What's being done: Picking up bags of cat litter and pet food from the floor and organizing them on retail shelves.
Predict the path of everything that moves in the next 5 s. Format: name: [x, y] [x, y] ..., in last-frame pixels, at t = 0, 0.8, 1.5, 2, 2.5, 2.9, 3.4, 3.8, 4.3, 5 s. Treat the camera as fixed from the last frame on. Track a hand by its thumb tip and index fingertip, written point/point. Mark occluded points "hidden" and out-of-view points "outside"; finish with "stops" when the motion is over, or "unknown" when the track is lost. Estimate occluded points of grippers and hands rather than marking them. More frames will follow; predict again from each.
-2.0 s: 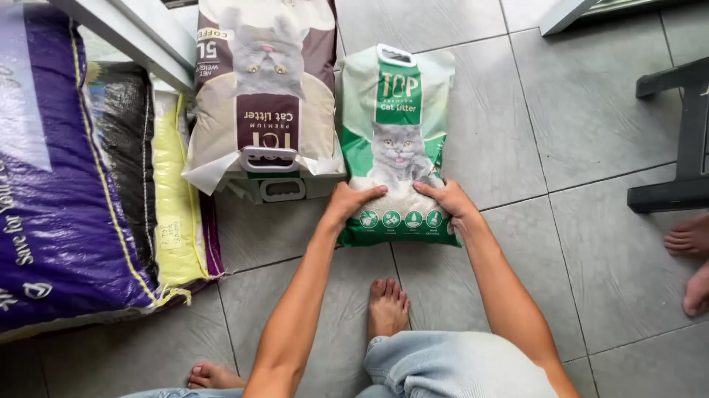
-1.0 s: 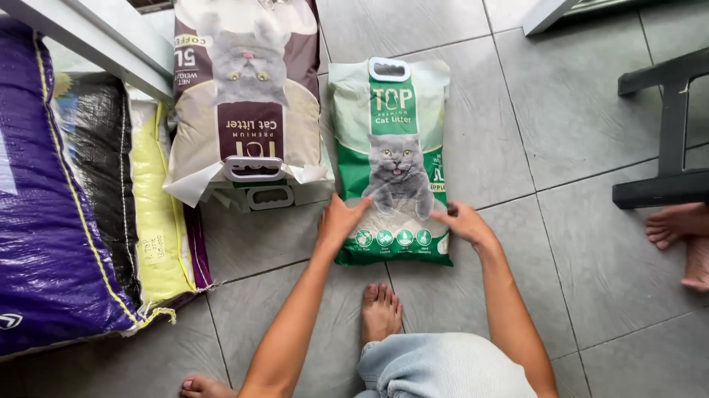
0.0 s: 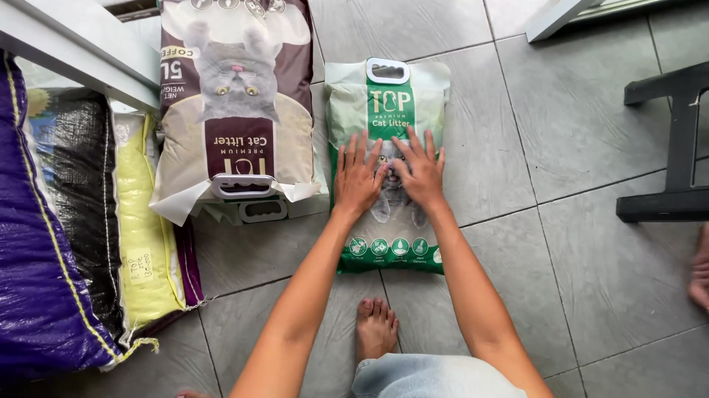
green cat litter bag: [389, 166] [396, 175] [413, 153] [66, 113] outside outside outside outside outside outside
left hand: [389, 164]/[382, 139] [378, 179]/[350, 156] [378, 185]/[365, 159] outside outside outside outside outside outside outside
right hand: [393, 161]/[392, 138] [412, 181]/[422, 176] [421, 196]/[447, 159] unknown

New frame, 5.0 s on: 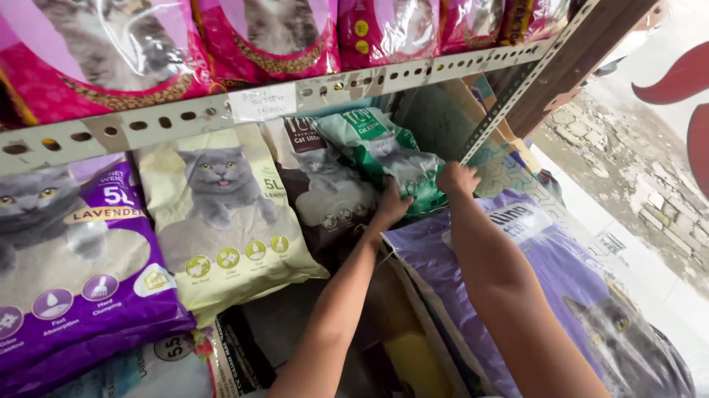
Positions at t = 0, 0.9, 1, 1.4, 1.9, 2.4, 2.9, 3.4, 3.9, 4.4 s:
left hand: [412, 193]/[388, 176] [356, 151]/[336, 123] [355, 137]/[333, 127] [342, 144]/[332, 125] [373, 205]/[362, 192] [434, 207]/[436, 206] [596, 318]/[592, 308] outside outside outside
right hand: [440, 178]/[447, 176] [384, 219]/[379, 197] [390, 228]/[373, 201] [393, 222]/[388, 214] [387, 205]/[390, 213] [443, 222]/[440, 219] [594, 341]/[596, 313] outside outside outside

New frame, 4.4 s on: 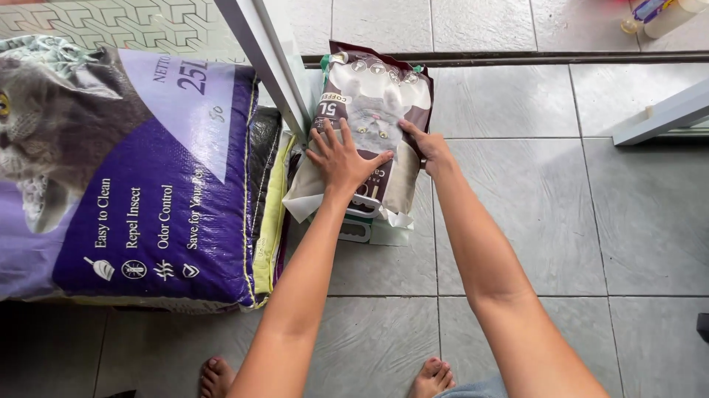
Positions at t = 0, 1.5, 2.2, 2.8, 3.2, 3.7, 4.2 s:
brown and cream cat litter bag: [369, 135] [514, 177] [484, 175] [494, 191] [495, 201] stops
left hand: [394, 156]/[342, 122] [454, 159]/[463, 149] [447, 208]/[430, 185] [466, 224]/[452, 195] [465, 245]/[456, 217] [487, 198]/[485, 165] [505, 160]/[497, 145]
right hand: [396, 121]/[415, 137] [491, 241]/[481, 253] [524, 209]/[528, 223] [515, 244]/[521, 252] [514, 256]/[521, 263] [521, 196]/[537, 180] [518, 159]/[525, 155]

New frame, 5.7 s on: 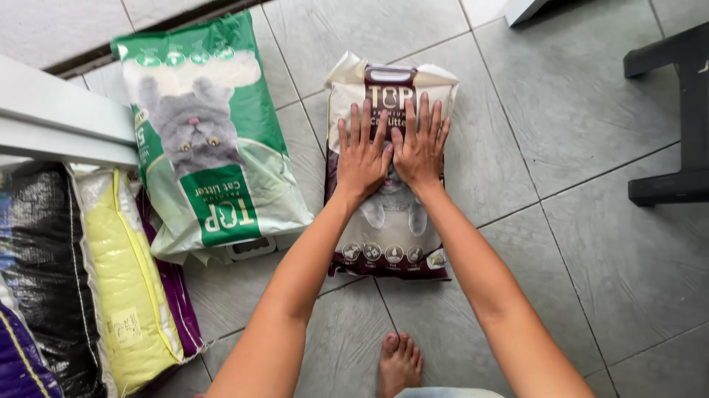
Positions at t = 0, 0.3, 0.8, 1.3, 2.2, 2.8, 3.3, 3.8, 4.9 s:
brown and cream cat litter bag: [390, 171] [390, 164] [387, 167] [389, 165] [394, 170] [397, 187] [326, 196] outside outside
left hand: [393, 145]/[386, 110] [392, 150]/[381, 119] [392, 177]/[376, 141] [369, 171]/[326, 149] [371, 176]/[347, 160] [376, 190]/[361, 186] [294, 221]/[268, 217] outside outside
right hand: [393, 128]/[408, 99] [393, 133]/[410, 103] [390, 156]/[404, 125] [420, 171]/[456, 155] [421, 171]/[421, 171] [430, 193]/[434, 186] [385, 226]/[392, 227] outside outside

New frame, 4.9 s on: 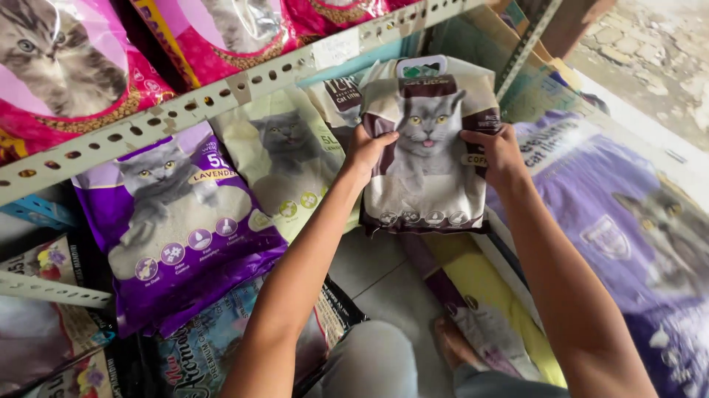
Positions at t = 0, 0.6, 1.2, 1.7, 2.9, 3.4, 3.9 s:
brown and cream cat litter bag: [427, 146] [382, 120] [379, 124] [379, 121] [370, 131] [367, 133] [362, 132]
left hand: [403, 132]/[390, 130] [344, 100]/[337, 102] [363, 117]/[320, 118] [384, 140]/[329, 132] [321, 107]/[316, 109] [309, 94]/[308, 99] [309, 93]/[303, 93]
right hand: [456, 135]/[463, 133] [395, 84]/[396, 83] [392, 107]/[405, 112] [397, 133]/[411, 121] [382, 95]/[394, 95] [379, 95]/[379, 76] [368, 90]/[372, 82]

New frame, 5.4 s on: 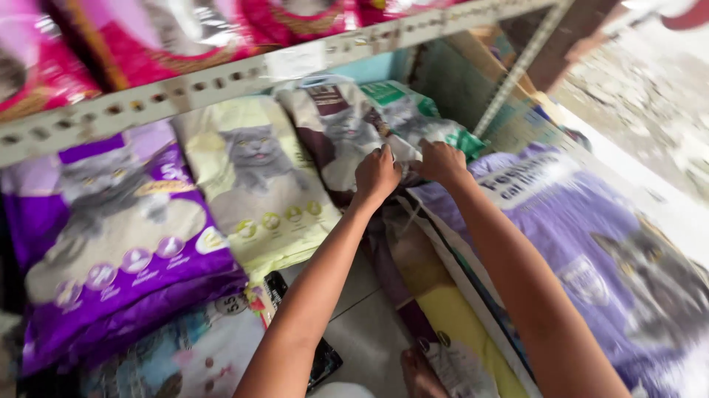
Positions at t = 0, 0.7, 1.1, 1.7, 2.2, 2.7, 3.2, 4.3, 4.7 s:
left hand: [393, 164]/[389, 162] [677, 277]/[668, 272] outside outside/[664, 386] outside/[672, 396] outside outside outside outside
right hand: [414, 164]/[419, 148] [672, 294]/[679, 282] outside outside outside outside outside outside outside

